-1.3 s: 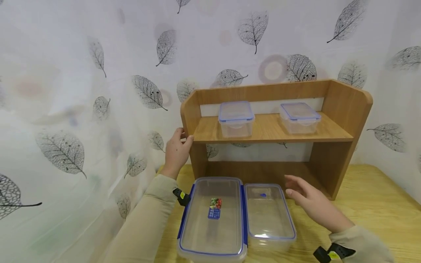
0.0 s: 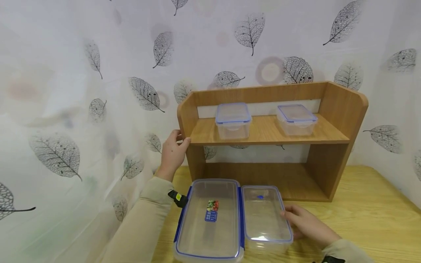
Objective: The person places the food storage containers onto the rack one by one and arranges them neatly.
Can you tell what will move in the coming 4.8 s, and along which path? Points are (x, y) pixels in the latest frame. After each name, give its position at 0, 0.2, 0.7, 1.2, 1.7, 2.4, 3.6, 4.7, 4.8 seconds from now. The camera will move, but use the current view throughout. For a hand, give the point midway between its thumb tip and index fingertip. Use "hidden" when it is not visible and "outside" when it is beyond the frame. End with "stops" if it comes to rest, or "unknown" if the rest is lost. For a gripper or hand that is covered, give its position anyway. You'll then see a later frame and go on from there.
medium clear container with blue vent: (265, 216) (266, 217) (266, 216) (267, 217) (268, 216) (275, 211) (293, 201) stops
right hand: (281, 212) (281, 216) (283, 218) (284, 218) (286, 218) (293, 213) (310, 200) (304, 196) (302, 198)

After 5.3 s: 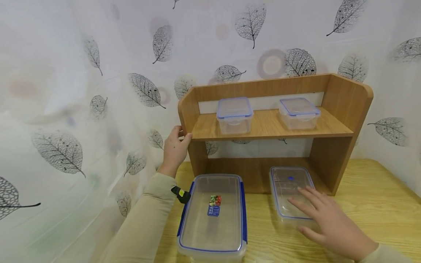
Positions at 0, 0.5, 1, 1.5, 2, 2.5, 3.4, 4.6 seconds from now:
medium clear container with blue vent: (295, 195) (295, 195) (295, 195) (295, 191) (297, 186) (296, 182) (294, 176) (294, 175)
right hand: (293, 214) (289, 223) (289, 225) (290, 221) (291, 214) (292, 205) (290, 193) (297, 198)

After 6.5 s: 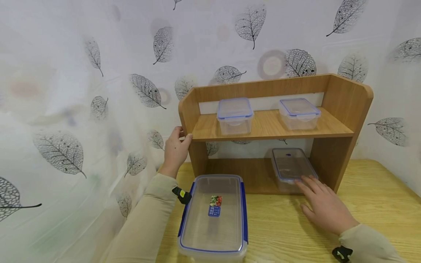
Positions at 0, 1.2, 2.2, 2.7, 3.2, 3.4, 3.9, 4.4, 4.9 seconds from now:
large clear container with blue latches and label: (214, 216) (214, 216) (214, 216) (214, 216) (214, 216) (214, 216) (215, 216) (217, 214) (223, 208)
right hand: (298, 194) (275, 193) (249, 205) (242, 205) (240, 207) (240, 208) (241, 207) (244, 205) (250, 198)

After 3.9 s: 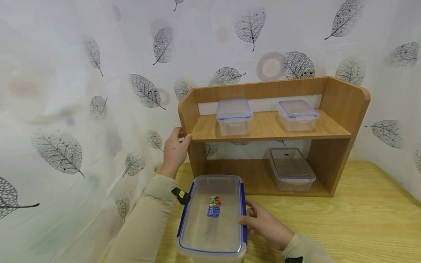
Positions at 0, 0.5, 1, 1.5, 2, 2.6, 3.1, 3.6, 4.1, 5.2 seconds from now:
large clear container with blue latches and label: (214, 216) (216, 214) (222, 209) (227, 205) (228, 204) (228, 203) (228, 203) (227, 204) (228, 204) (229, 194)
right hand: (240, 208) (243, 205) (249, 199) (254, 196) (255, 194) (248, 200) (234, 224) (228, 243) (230, 240) (231, 224)

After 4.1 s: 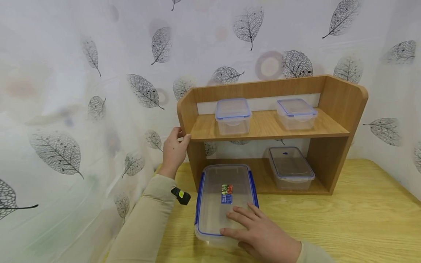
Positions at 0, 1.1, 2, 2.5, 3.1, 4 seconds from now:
large clear container with blue latches and label: (227, 203) (229, 193) (230, 186) (230, 182) (230, 178) hidden
right hand: (230, 239) (230, 224) (231, 214) (232, 208) (231, 199) unknown

